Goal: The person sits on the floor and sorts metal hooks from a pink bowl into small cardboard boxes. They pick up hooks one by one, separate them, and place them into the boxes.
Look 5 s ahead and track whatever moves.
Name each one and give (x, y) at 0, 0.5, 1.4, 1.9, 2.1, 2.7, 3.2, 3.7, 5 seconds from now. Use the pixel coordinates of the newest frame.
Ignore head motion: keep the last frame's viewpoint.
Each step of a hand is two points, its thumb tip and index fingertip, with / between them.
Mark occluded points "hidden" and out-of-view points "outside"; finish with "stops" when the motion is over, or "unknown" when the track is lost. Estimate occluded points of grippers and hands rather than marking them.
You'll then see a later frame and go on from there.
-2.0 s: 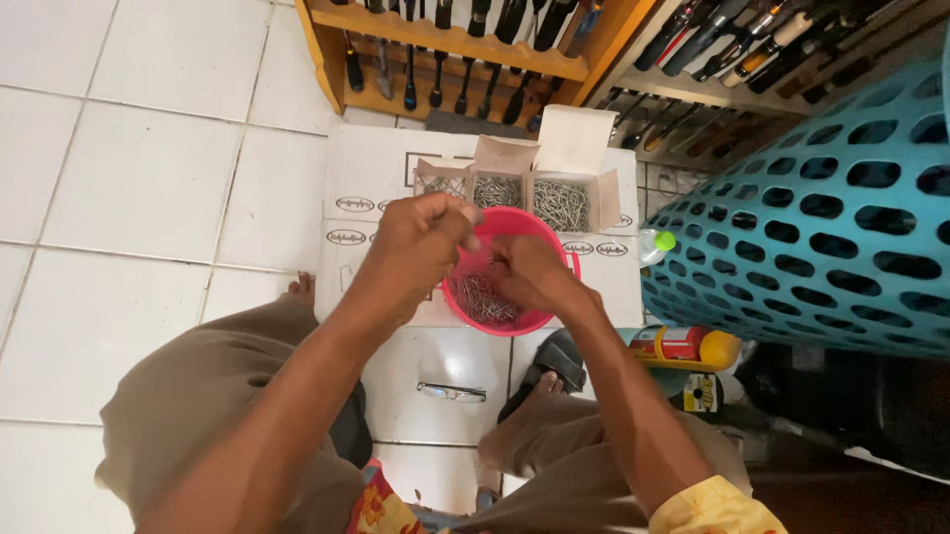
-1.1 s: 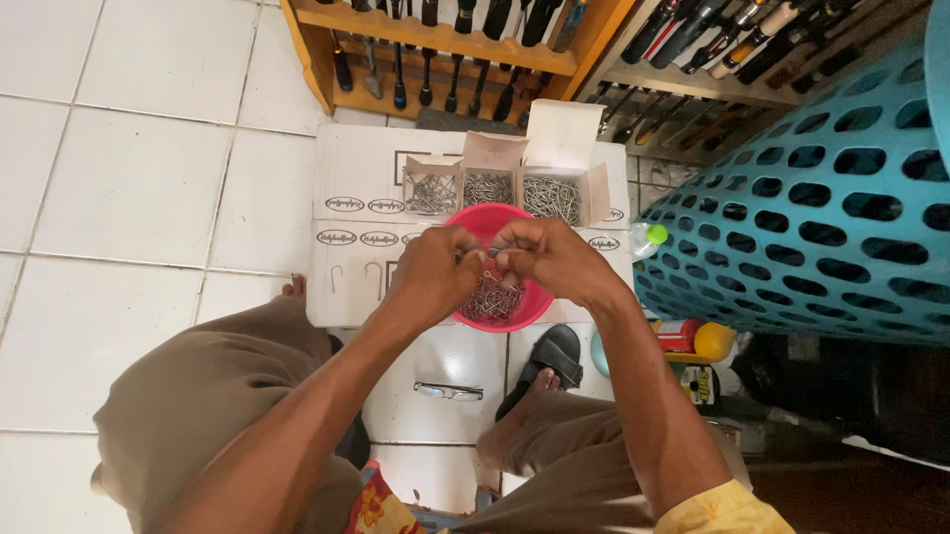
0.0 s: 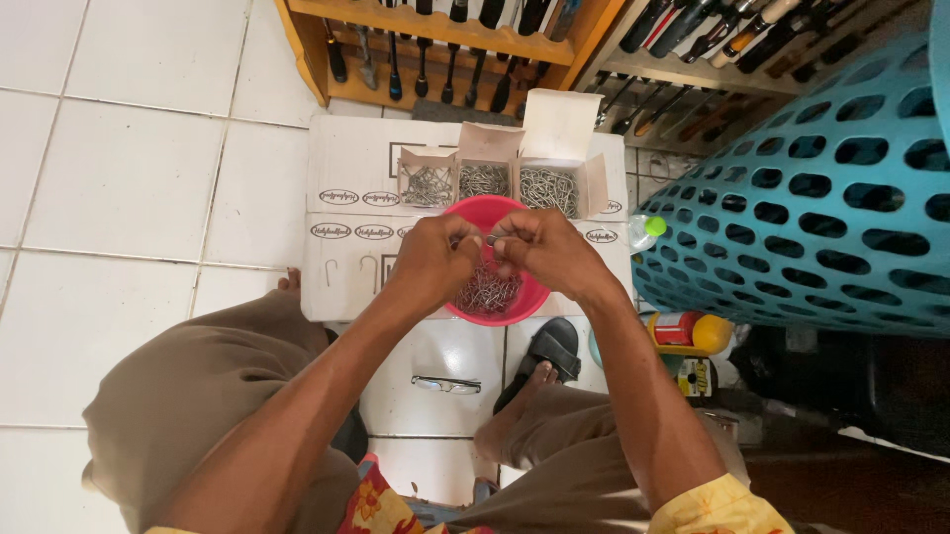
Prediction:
small metal hook: (484, 242) (448, 228) hidden hidden hidden hidden hidden hidden hidden
left hand: (470, 243)/(483, 242) (466, 223)/(475, 220) (464, 218)/(476, 223) (463, 216)/(473, 228) (466, 215)/(476, 227) (468, 218)/(478, 227) (467, 215)/(479, 226) (466, 220)/(477, 231) (461, 204)/(476, 228)
right hand: (496, 248)/(488, 242) (471, 256)/(477, 255) (460, 264)/(456, 262) (461, 270)/(461, 273) (463, 263)/(465, 264) (469, 267)/(473, 273) (456, 273)/(460, 258) (492, 263)/(482, 260) (510, 254)/(490, 238)

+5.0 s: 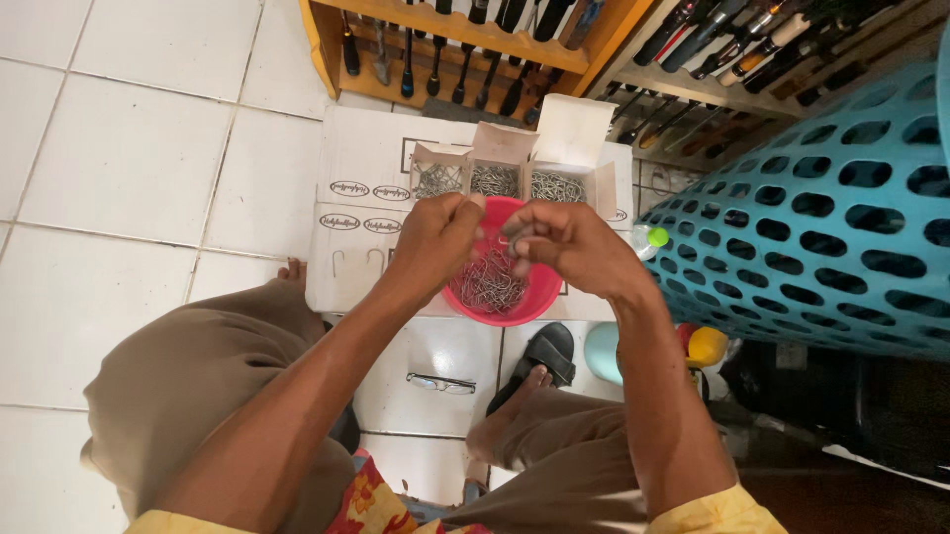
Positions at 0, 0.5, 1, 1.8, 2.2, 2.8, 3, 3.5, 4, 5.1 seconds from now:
small metal hook: (518, 237) (497, 233) (498, 236) (474, 236) hidden hidden hidden hidden hidden hidden
left hand: (477, 201)/(489, 226) (490, 241)/(495, 235) (488, 233)/(493, 235) (479, 200)/(492, 220) (482, 220)/(487, 227) (397, 183)/(404, 186) (403, 183)/(407, 182) (414, 168)/(422, 177) (456, 181)/(466, 193) (505, 256)/(513, 255)
right hand: (522, 253)/(503, 236) (510, 241)/(501, 226) (514, 240)/(503, 223) (502, 222)/(500, 223) (489, 212)/(485, 220) (478, 276)/(463, 262) (486, 274)/(478, 271) (498, 279)/(486, 265) (504, 246)/(492, 245) (529, 208)/(521, 203)

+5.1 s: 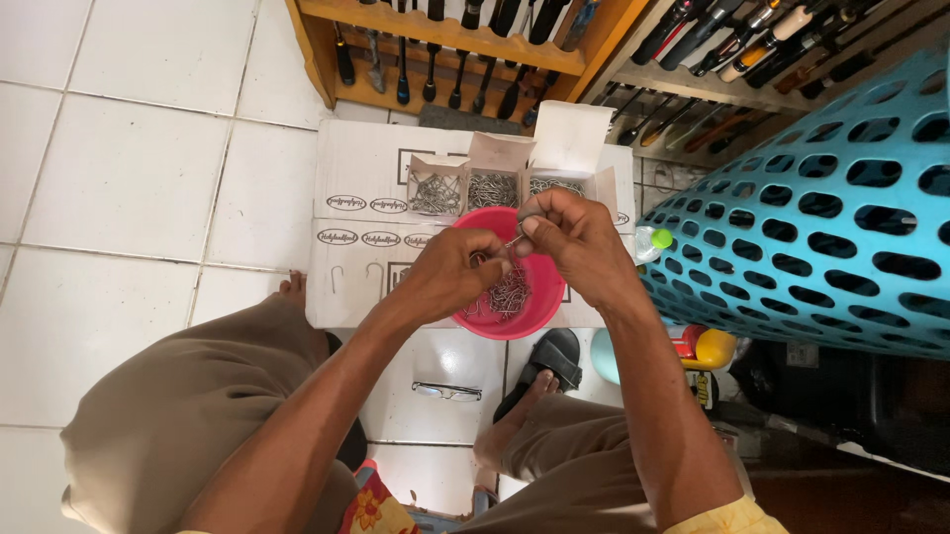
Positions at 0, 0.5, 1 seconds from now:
small metal hook: (506, 248) (507, 245) (489, 235)
left hand: (502, 269)/(511, 267) (502, 257)/(512, 261) (484, 224)/(495, 233)
right hand: (525, 220)/(516, 215) (516, 225)/(510, 216) (493, 246)/(481, 235)

